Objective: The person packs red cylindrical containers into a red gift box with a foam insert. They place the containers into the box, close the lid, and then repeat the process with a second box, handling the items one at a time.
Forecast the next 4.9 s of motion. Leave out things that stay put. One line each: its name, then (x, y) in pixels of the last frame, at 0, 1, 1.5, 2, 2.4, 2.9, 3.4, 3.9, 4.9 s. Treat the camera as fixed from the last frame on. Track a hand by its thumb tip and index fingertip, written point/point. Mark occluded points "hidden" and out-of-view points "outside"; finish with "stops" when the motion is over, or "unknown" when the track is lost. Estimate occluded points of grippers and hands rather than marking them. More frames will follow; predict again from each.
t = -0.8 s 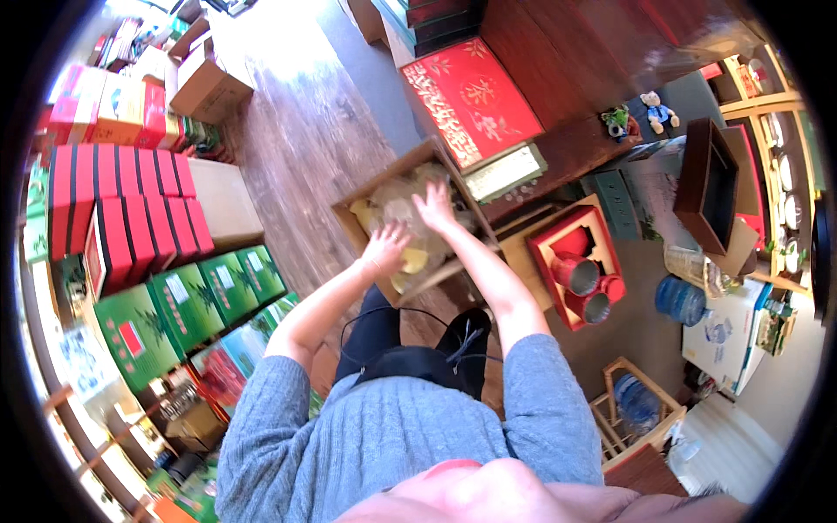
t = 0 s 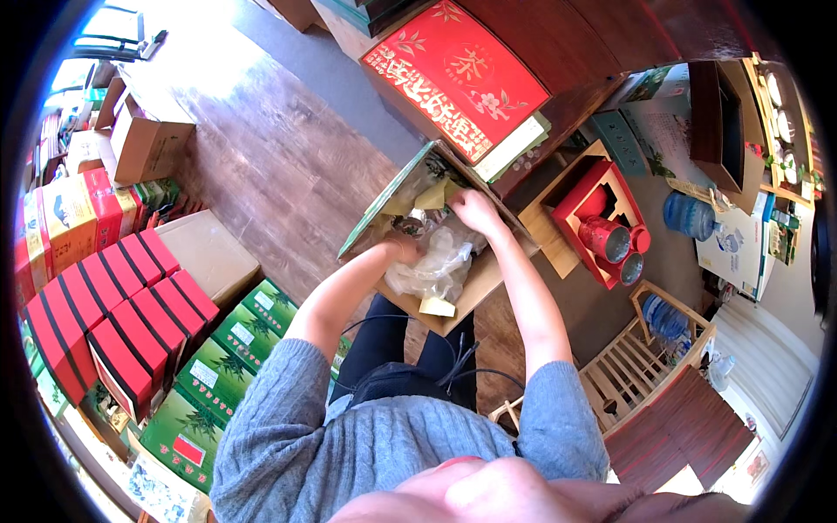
dark foil tea pouch: (411, 226) (444, 211) (597, 259) (640, 263) (644, 247) (610, 239) (604, 240) (603, 240) (597, 240)
dark foil tea pouch: hidden hidden (616, 246) (655, 279) (636, 265) (625, 261) (632, 267) stops
left hand: (416, 252)/(412, 252) (423, 216)/(428, 208) (443, 207)/(456, 200) (634, 241)/(627, 250) (644, 225)/(640, 231) (607, 231)/(602, 227) (598, 230)/(601, 218) (594, 252)/(605, 228) (589, 264)/(587, 217)
right hand: (445, 208)/(448, 201) (463, 229)/(463, 222) (637, 268)/(632, 265) (671, 283)/(666, 280) (649, 269)/(646, 267) (631, 269)/(631, 267) (612, 238)/(614, 232) (608, 236)/(623, 231) (625, 248)/(633, 226)

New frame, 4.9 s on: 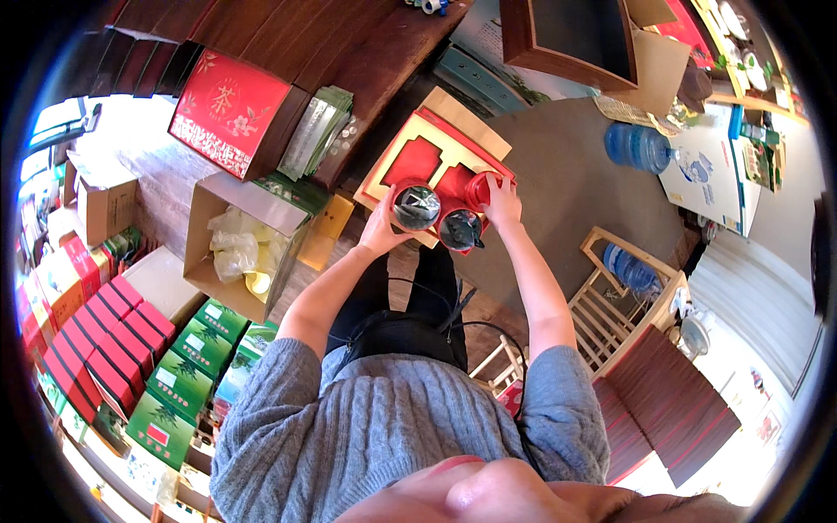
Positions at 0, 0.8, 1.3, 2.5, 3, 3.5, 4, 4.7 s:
red cylindrical tea canister: (415, 208) (405, 209) (384, 211) (412, 180) (410, 174) (406, 174) (407, 176) (417, 173)
round red canister lid: (485, 190) (408, 205) (432, 203) (441, 155) (430, 149) (424, 148) (425, 148) (433, 147)
left hand: (413, 235)/(393, 185) (376, 232)/(366, 198) (347, 200)/(360, 172) (399, 185)/(403, 177) (404, 183)/(402, 180) (405, 183)/(398, 187) (404, 189)/(400, 201) (445, 230)/(453, 221)
right hand: (484, 205)/(491, 176) (416, 225)/(411, 186) (410, 236)/(433, 167) (429, 166)/(441, 138) (421, 163)/(430, 135) (418, 167)/(433, 138) (426, 173)/(439, 147) (462, 243)/(467, 232)

